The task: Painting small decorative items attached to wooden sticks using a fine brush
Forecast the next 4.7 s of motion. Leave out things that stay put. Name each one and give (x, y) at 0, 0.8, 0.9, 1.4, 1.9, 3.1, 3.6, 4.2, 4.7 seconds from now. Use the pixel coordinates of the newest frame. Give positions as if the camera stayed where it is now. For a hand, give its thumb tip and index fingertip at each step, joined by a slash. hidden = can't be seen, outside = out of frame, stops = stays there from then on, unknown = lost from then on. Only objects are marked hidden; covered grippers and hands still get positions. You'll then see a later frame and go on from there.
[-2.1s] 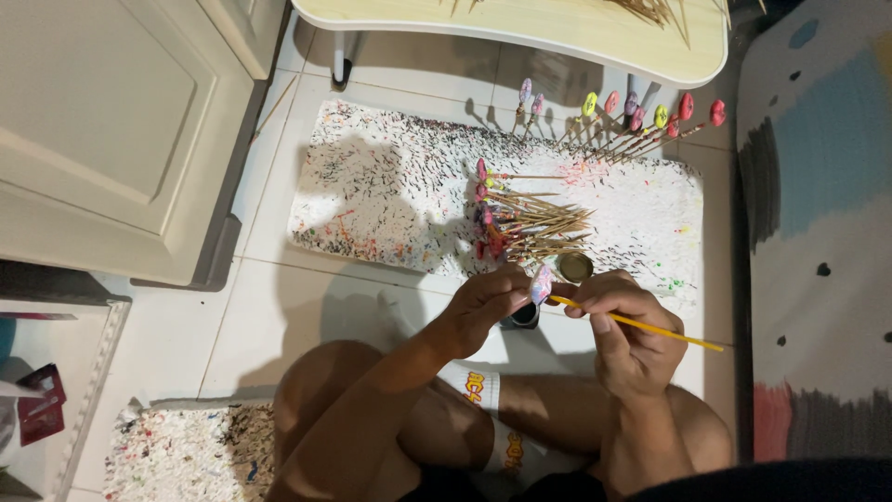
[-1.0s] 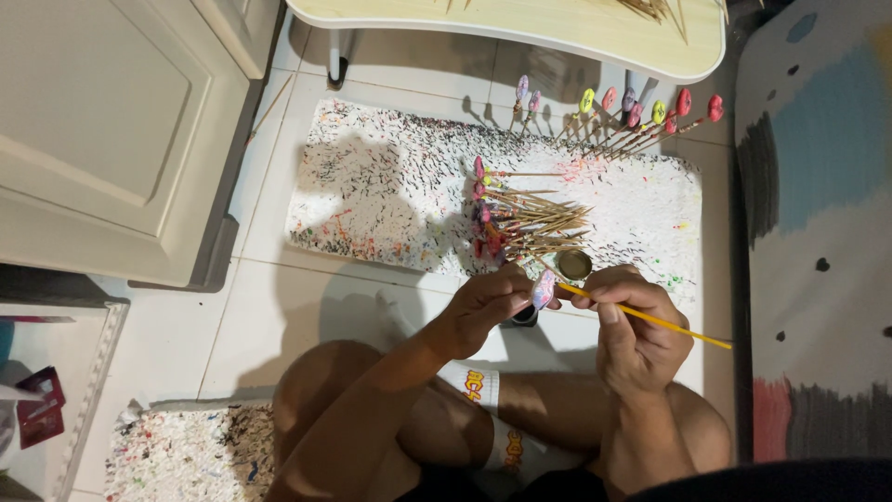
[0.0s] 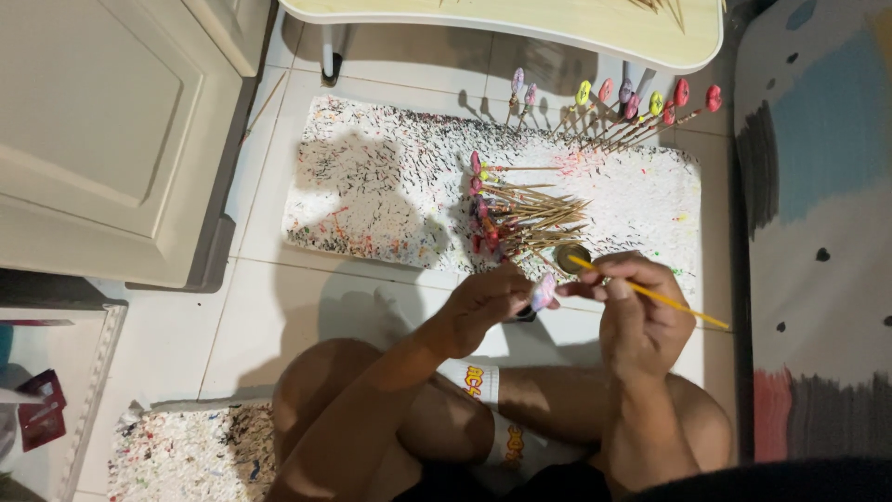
yellow fine paintbrush: (649, 293) (545, 283) (544, 284) (602, 272) (635, 324) (632, 328) (634, 331) (629, 341) (625, 346)
lilac ornament on a wooden stick: (544, 291) (500, 243) (503, 249) (522, 288) (535, 322) stops
left hand: (519, 299)/(530, 312) (495, 255)/(515, 257) (494, 256)/(511, 266) (506, 275)/(520, 269) (518, 294)/(537, 297) (512, 288)/(537, 301) (511, 286)/(536, 301) (519, 291)/(534, 299) (519, 291)/(533, 297)
right hand: (616, 279)/(605, 271) (541, 293)/(537, 285) (540, 295)/(536, 285) (589, 272)/(583, 267) (594, 320)/(587, 316) (590, 323)/(581, 323) (591, 329)/(580, 330) (589, 338)/(579, 340) (584, 345)/(572, 343)

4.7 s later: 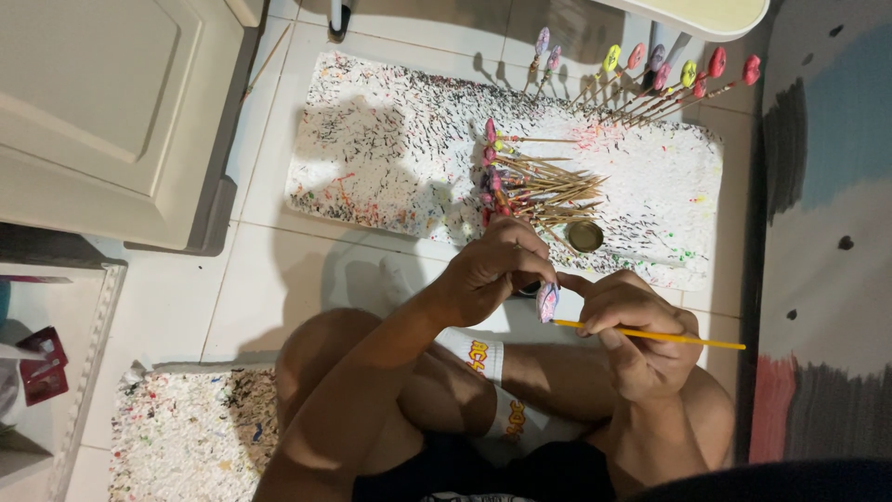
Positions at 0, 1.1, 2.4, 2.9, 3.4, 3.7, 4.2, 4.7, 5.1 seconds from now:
yellow fine paintbrush: (648, 335) (679, 323) (663, 321) stops
lilac ornament on a wooden stick: (548, 301) (538, 241) (562, 261) stops
left hand: (536, 272)/(551, 279) (517, 253)/(541, 264) (540, 275)/(546, 300) (540, 275)/(552, 294) (542, 274)/(549, 298) (540, 275)/(553, 294) stops
right hand: (605, 331)/(591, 329) (664, 323)/(628, 314) (612, 305)/(606, 303) (617, 303)/(609, 300) (614, 298)/(606, 298) (618, 296)/(609, 296) (624, 296)/(616, 293) (617, 303)/(607, 302) (624, 303)/(614, 300)

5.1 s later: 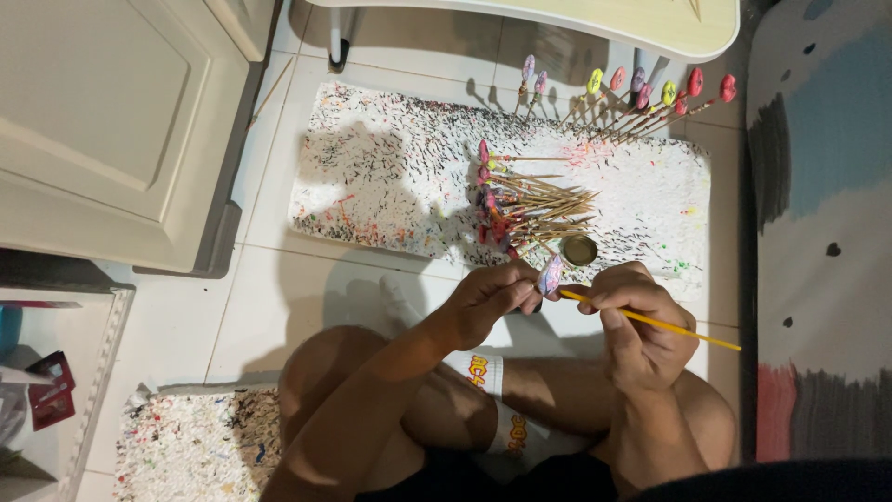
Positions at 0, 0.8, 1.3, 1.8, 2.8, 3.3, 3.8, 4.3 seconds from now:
lilac ornament on a wooden stick: (552, 275) (552, 277) (552, 280) (551, 283) (551, 285) (551, 286) (551, 288) (537, 300)
left hand: (526, 285)/(544, 299) (527, 287)/(544, 302) (526, 290)/(544, 302) (527, 292)/(548, 303) (525, 292)/(542, 307) (524, 295)/(547, 300) (525, 296)/(550, 300) (522, 287)/(538, 280)
right hand: (607, 307)/(598, 305) (612, 295)/(604, 293) (606, 299)/(601, 300) (609, 300)/(604, 298) (614, 298)/(608, 294) (616, 292)/(609, 288) (617, 294)/(611, 292) (616, 312)/(609, 307)

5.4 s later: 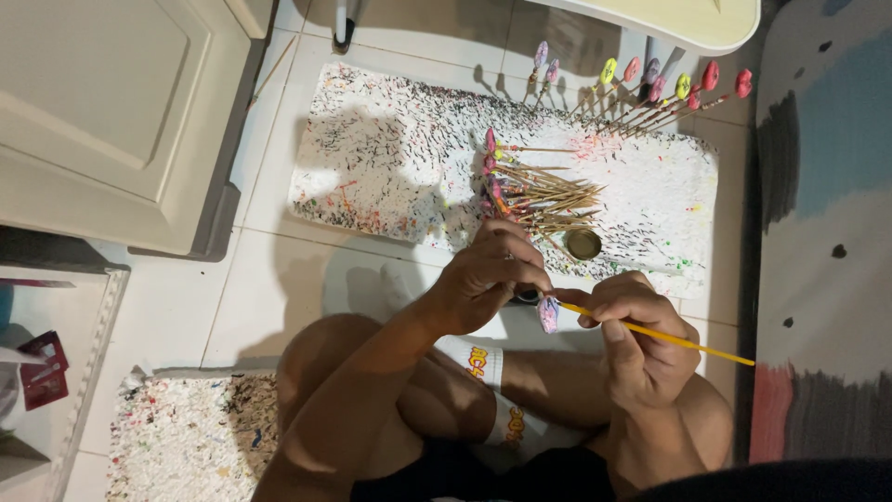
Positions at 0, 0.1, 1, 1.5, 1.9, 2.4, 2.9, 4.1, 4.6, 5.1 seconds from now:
right hand: (607, 319)/(598, 318) (612, 320)/(600, 319) (611, 317)/(601, 319) (605, 316)/(595, 315) (607, 321)/(594, 320) (602, 329)/(591, 330) (604, 331)/(592, 329) (604, 324)/(595, 325) (608, 337)/(595, 337) (599, 330)/(590, 329)

